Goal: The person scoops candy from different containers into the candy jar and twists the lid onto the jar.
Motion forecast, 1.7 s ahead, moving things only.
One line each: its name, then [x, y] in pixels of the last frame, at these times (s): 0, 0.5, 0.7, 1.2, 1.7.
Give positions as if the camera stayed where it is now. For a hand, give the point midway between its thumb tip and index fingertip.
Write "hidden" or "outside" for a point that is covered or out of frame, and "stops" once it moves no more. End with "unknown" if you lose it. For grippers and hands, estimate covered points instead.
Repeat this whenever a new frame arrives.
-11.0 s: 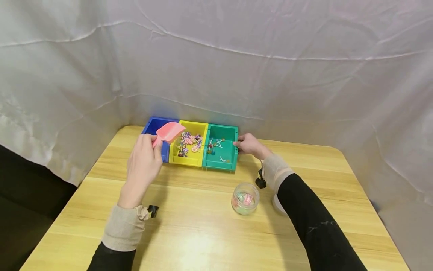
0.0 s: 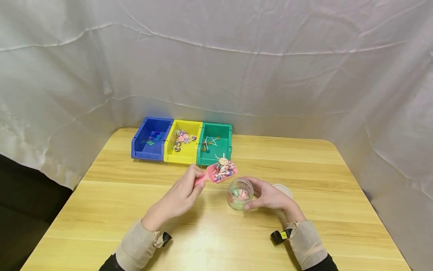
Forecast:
pink plastic scoop: [219, 173] [226, 181] [227, 183] [230, 187] [230, 188]
bunch of swirl lollipops: [224, 169] [231, 179] [232, 181] [235, 186] [235, 189]
left hand: [206, 180] [212, 186] [213, 188] stops

